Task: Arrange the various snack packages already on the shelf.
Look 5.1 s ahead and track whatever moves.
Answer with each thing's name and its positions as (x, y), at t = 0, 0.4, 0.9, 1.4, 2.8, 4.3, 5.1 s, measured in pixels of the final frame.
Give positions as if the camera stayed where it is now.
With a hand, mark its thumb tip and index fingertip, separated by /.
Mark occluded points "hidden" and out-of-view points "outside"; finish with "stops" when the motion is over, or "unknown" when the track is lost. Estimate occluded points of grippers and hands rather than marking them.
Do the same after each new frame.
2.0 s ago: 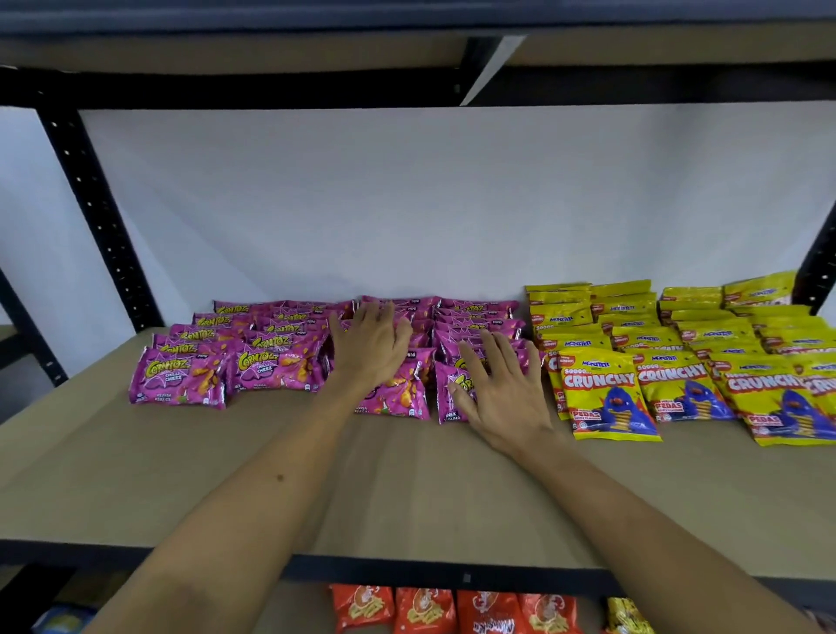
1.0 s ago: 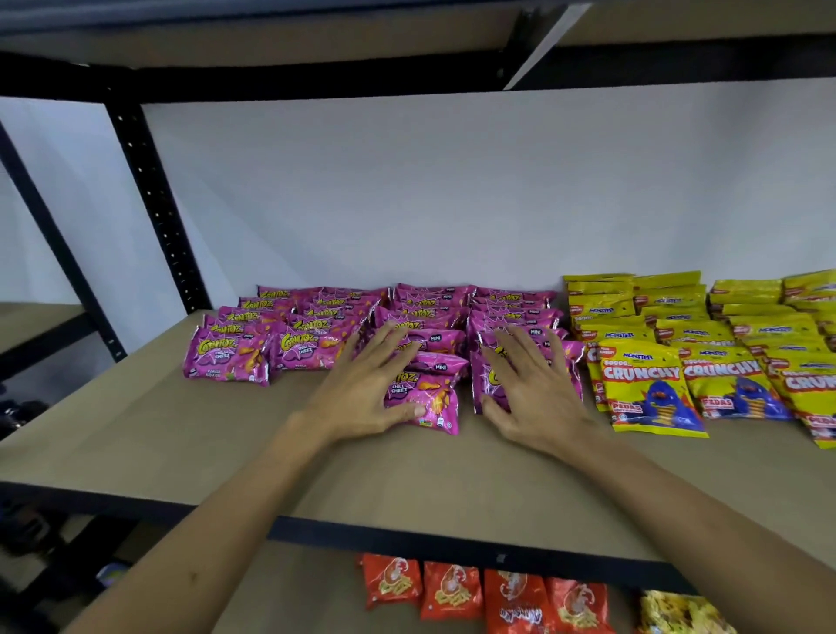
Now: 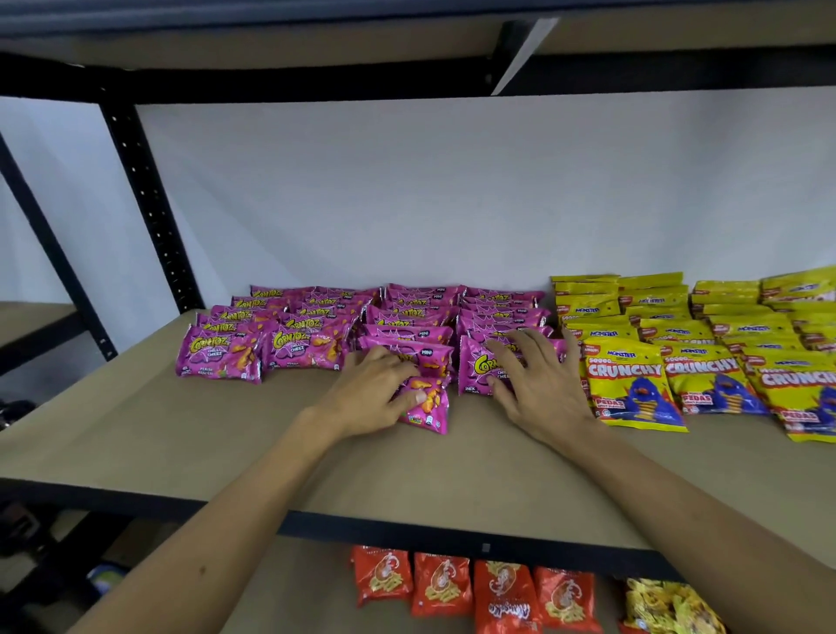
pink Corntoz snack packet: (408, 404) (403, 377) (408, 388) (403, 382) (405, 395) (424, 376) (424, 376)
pink Corntoz snack packet: (504, 367) (497, 374) (499, 375) (497, 370) (474, 365) stops
pink Corntoz snack packet: (221, 354) (221, 354) (221, 354) (221, 354) (221, 354) (144, 366) (132, 350)
pink Corntoz snack packet: (307, 345) (307, 345) (307, 345) (307, 345) (307, 345) (243, 359) (237, 349)
left hand: (426, 392)/(415, 375) (414, 382)/(420, 344) (439, 378)/(418, 346) (430, 365)/(413, 328) (390, 357)/(346, 328) (243, 382)/(247, 374) (235, 339)/(234, 315)
right hand: (495, 376)/(498, 342) (491, 378)/(501, 349) (493, 382)/(502, 354) (492, 378)/(502, 347) (445, 323)/(425, 326) (311, 399)/(302, 374) (263, 346)/(280, 318)

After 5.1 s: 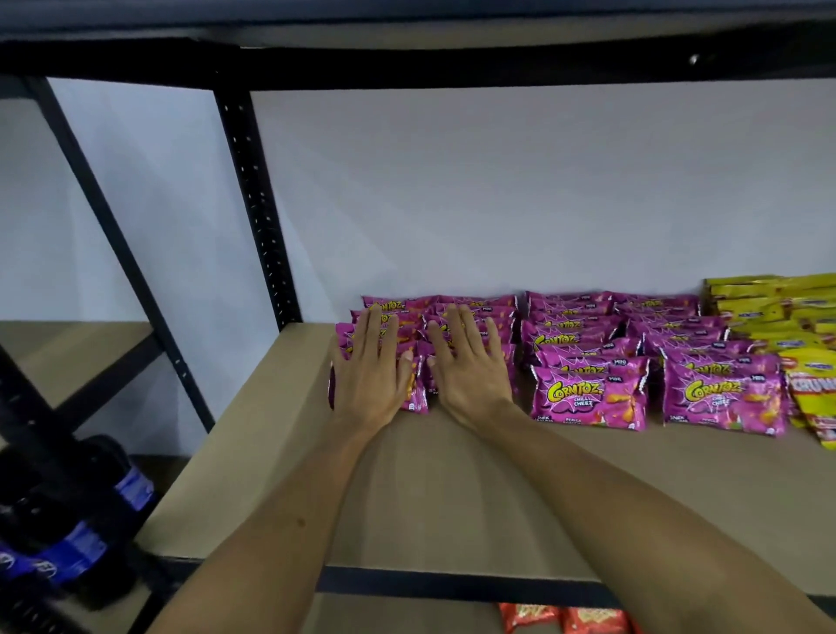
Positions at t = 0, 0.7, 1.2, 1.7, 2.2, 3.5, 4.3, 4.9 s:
pink Corntoz snack packet: (376, 379) (375, 345) (386, 336) (381, 442) (381, 442) hidden hidden hidden
pink Corntoz snack packet: (470, 370) (464, 342) (468, 333) (477, 405) (477, 405) hidden hidden hidden
BIKA Seafood snack bag: (828, 583) (828, 583) (828, 583) (828, 583) (828, 583) outside outside outside
left hand: (403, 349)/(389, 321) (402, 326)/(388, 304) (397, 335)/(385, 305) (459, 448)/(449, 445) (550, 632)/(541, 552) outside/(831, 626) outside/(819, 617) (814, 620)/(810, 598)
right hand: (434, 356)/(440, 323) (433, 329)/(446, 309) (449, 360)/(447, 324) (500, 459)/(488, 446) outside/(595, 582) outside outside outside

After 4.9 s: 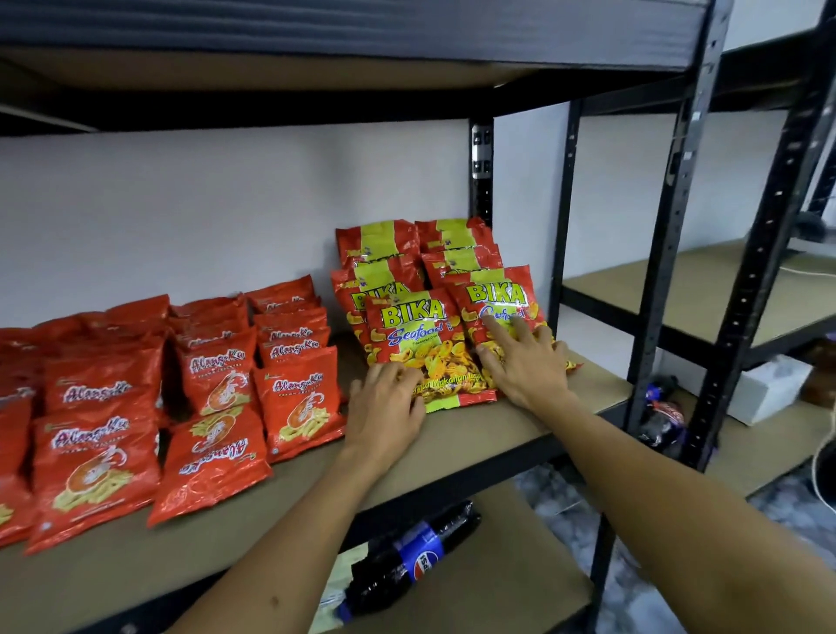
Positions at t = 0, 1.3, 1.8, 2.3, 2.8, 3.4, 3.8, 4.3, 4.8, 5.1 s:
BIKA Seafood snack bag: (425, 349) (419, 317) (415, 306) (449, 323) stops
BIKA Seafood snack bag: (509, 324) (492, 313) (488, 302) (484, 313) (513, 319) (518, 323) (516, 330) (518, 327) (518, 328) (522, 321)
left hand: (421, 394)/(420, 374) (460, 350)/(434, 313) (453, 340)/(438, 305) (441, 292)/(432, 273) (477, 268)/(467, 260) (478, 259)/(471, 256) (456, 256)/(445, 244) (468, 255)/(452, 257) (472, 257)/(462, 249) (466, 239)/(466, 229)
right hand: (480, 346)/(488, 317) (482, 330)/(479, 297) (476, 324)/(477, 289) (475, 333)/(467, 300) (507, 334)/(496, 301) (516, 337)/(505, 301) (512, 344)/(502, 308) (515, 340)/(503, 306) (517, 341)/(504, 307) (516, 329)/(507, 302)

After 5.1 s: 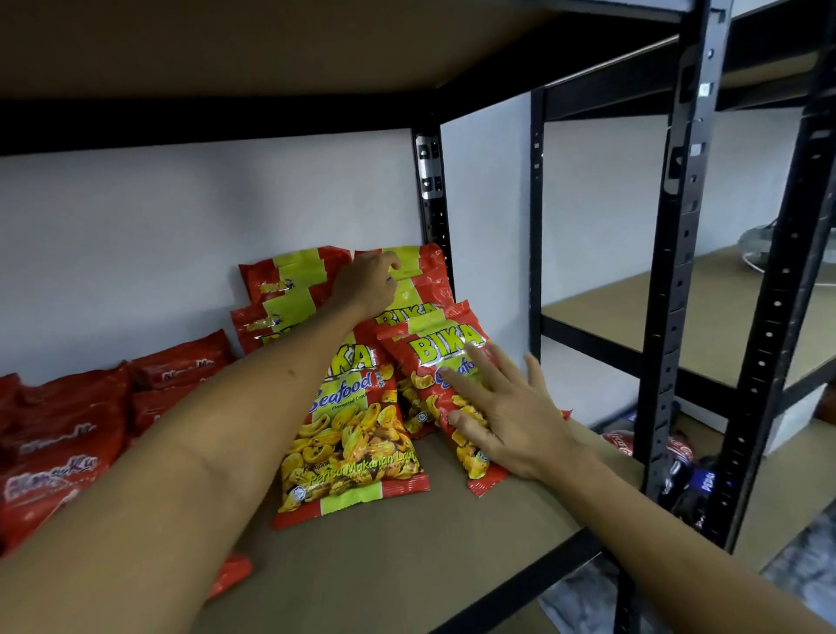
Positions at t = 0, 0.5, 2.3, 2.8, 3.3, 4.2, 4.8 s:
BIKA Seafood snack bag: (344, 421) (325, 448) (292, 447) (291, 442) (308, 413) (309, 444) (340, 436)
BIKA Seafood snack bag: (462, 392) (458, 413) (458, 413) (458, 413) (458, 413) (434, 406) (468, 390)
left hand: (394, 280)/(396, 267) (289, 352)/(287, 328) unknown
right hand: (454, 407)/(444, 365) (313, 504)/(312, 442) (308, 512)/(294, 456) (303, 506)/(287, 447) (300, 488)/(304, 438) (406, 435)/(407, 387) (442, 420)/(441, 385)

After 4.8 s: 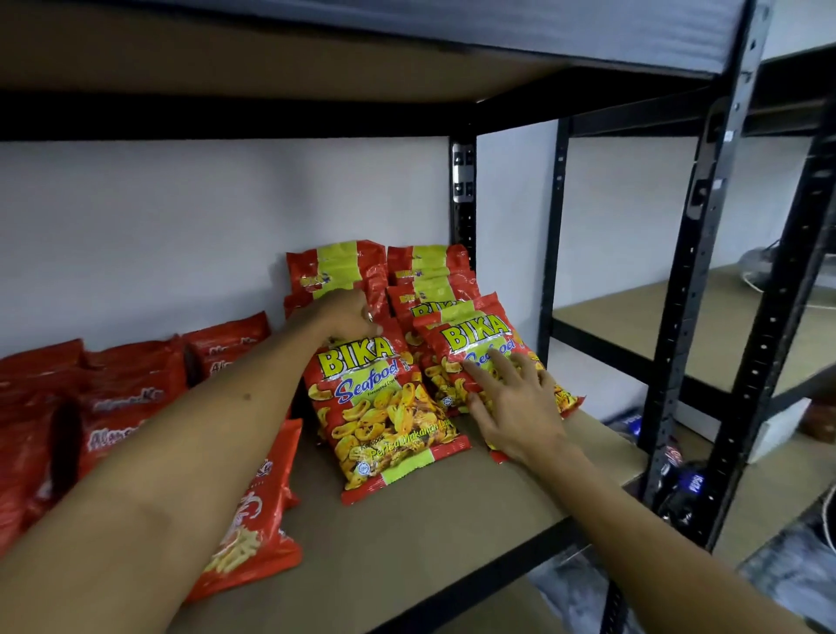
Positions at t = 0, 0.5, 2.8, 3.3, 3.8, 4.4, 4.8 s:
BIKA Seafood snack bag: (376, 405) (403, 380) stops
BIKA Seafood snack bag: (494, 370) (500, 370) (468, 379) (468, 379) (468, 379) hidden hidden
red Alongko prawn cracker packet: (255, 516) (255, 516) hidden (264, 417) (298, 414) stops
red Alongko prawn cracker packet: hidden hidden hidden (130, 446) (155, 453) stops
left hand: (380, 331)/(361, 327) (375, 293)/(367, 284) unknown

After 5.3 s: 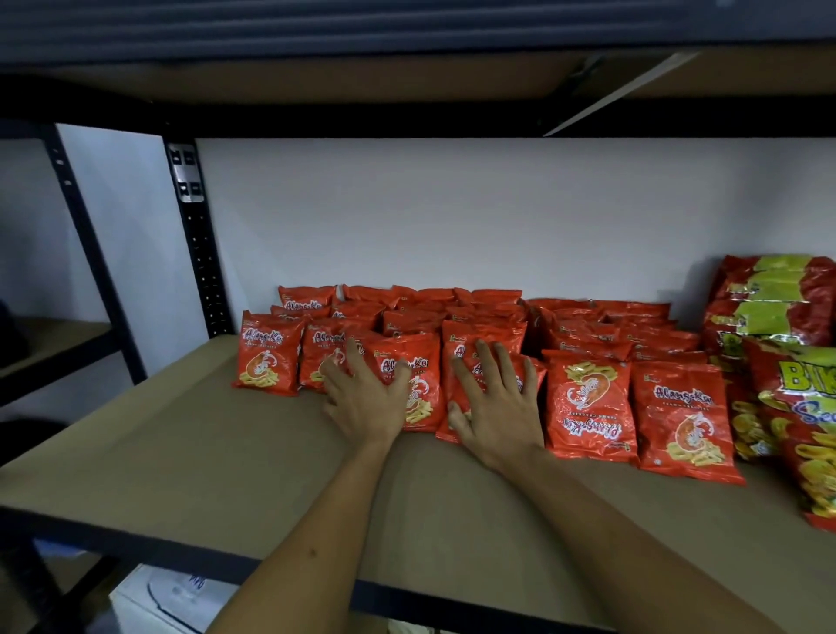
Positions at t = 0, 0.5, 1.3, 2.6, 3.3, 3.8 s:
red Alongko prawn cracker packet: (490, 399) (478, 399) (471, 395) (441, 382) stops
red Alongko prawn cracker packet: (400, 382) (405, 380) (391, 390) (336, 394) stops
red Alongko prawn cracker packet: (268, 353) (268, 353) (268, 353) (275, 339) (270, 343) (258, 334)
left hand: (403, 364)/(350, 342) (407, 363)/(355, 331) (380, 357)/(367, 342) (287, 330)/(273, 302) (287, 331)/(263, 303) (304, 359)/(300, 339)
right hand: (454, 402)/(461, 360) (447, 399)/(456, 360) (442, 408)/(445, 370) (316, 358)/(315, 340) (319, 354)/(309, 330) (384, 375)/(368, 347)

